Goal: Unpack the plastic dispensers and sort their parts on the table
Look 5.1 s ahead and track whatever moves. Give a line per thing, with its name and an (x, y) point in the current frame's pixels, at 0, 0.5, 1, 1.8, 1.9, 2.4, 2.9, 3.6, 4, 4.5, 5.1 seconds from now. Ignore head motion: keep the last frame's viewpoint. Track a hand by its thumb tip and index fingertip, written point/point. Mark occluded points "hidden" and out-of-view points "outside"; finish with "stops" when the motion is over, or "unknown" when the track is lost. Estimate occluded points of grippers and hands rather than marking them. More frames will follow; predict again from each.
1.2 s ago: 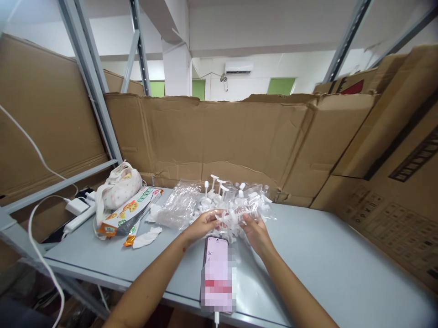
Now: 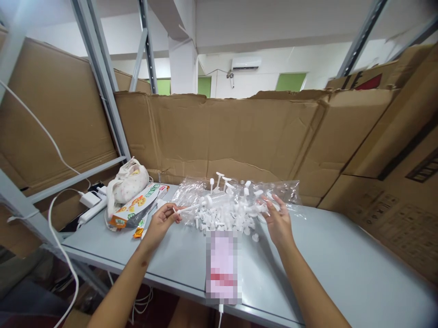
clear plastic bag: (272, 197) (278, 193) (267, 190) (259, 178) (258, 179) (232, 176) (247, 175) (233, 228) (231, 251) (240, 259) (230, 256)
clear syringe-style dispenser with white plunger: (201, 205) (181, 204) (185, 218) (185, 223) stops
small white nozzle piece: (272, 204) (273, 204) (266, 198) (258, 188) (256, 189) hidden hidden hidden hidden hidden hidden
left hand: (180, 213)/(176, 211) (167, 224)/(166, 222) (173, 243)/(178, 240) (220, 195)/(222, 195) (222, 196)/(224, 197) (220, 201)/(218, 201) (222, 202)/(223, 199) (207, 190)/(216, 194) (219, 200)/(220, 205) (226, 205)/(226, 212) (224, 204)/(222, 210)
right hand: (269, 203)/(273, 196) (270, 203)/(277, 195) (261, 197)/(271, 186) (252, 188)/(259, 175) (251, 188)/(258, 175) (237, 196)/(245, 177) (245, 193)/(243, 188) (249, 218)/(240, 210) (245, 212)/(238, 208) (251, 207)/(248, 209) (249, 214)/(246, 214)

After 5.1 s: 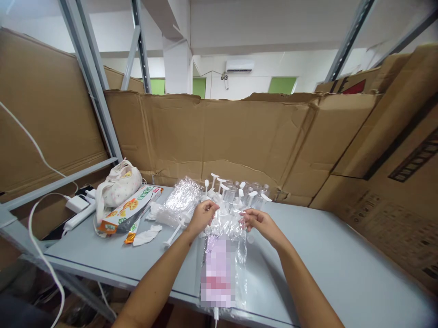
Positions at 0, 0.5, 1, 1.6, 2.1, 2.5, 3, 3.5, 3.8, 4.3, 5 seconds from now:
clear plastic bag: (225, 260) (230, 248) (226, 206) (234, 182) (241, 180) (237, 177) (237, 191) (232, 201) (234, 192) (197, 179) (178, 200)
left hand: (219, 206)/(217, 212) (218, 205)/(218, 205) (216, 203)/(216, 205) (218, 205)/(218, 206) (228, 221)/(227, 206) (223, 211)/(225, 206) (222, 212)/(223, 206) (221, 207)/(220, 198) (217, 206)/(215, 189) (178, 200)/(173, 186) (163, 204)/(157, 193)
right hand: (244, 216)/(241, 216) (245, 213)/(244, 214) (236, 221)/(235, 223) (245, 212)/(239, 206) (248, 210)/(241, 207) (243, 218)/(239, 201) (242, 213)/(239, 208) (241, 214)/(236, 205) (242, 214)/(244, 194) (212, 219)/(204, 205) (181, 232)/(177, 229)

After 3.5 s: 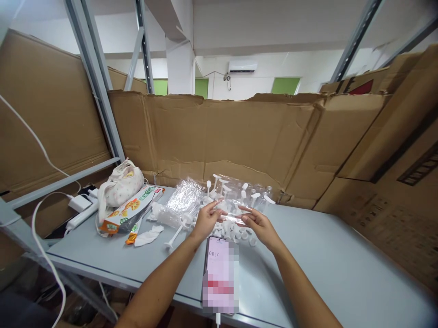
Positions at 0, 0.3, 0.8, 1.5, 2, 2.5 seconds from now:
clear plastic bag: (234, 202) (236, 193) (199, 180) (180, 200) (181, 202) (184, 202)
clear syringe-style dispenser with white plunger: (181, 228) (181, 228) (181, 228) (181, 228) (185, 218) (237, 213)
left hand: (224, 209)/(222, 199) (219, 207)/(217, 190) (180, 200)/(175, 186) (165, 205)/(158, 193) (165, 209)/(162, 196) (174, 203)/(172, 195)
right hand: (243, 216)/(238, 206) (245, 216)/(247, 195) (214, 221)/(206, 206) (182, 233)/(178, 230) (190, 220)/(183, 220) (240, 223)/(233, 215)

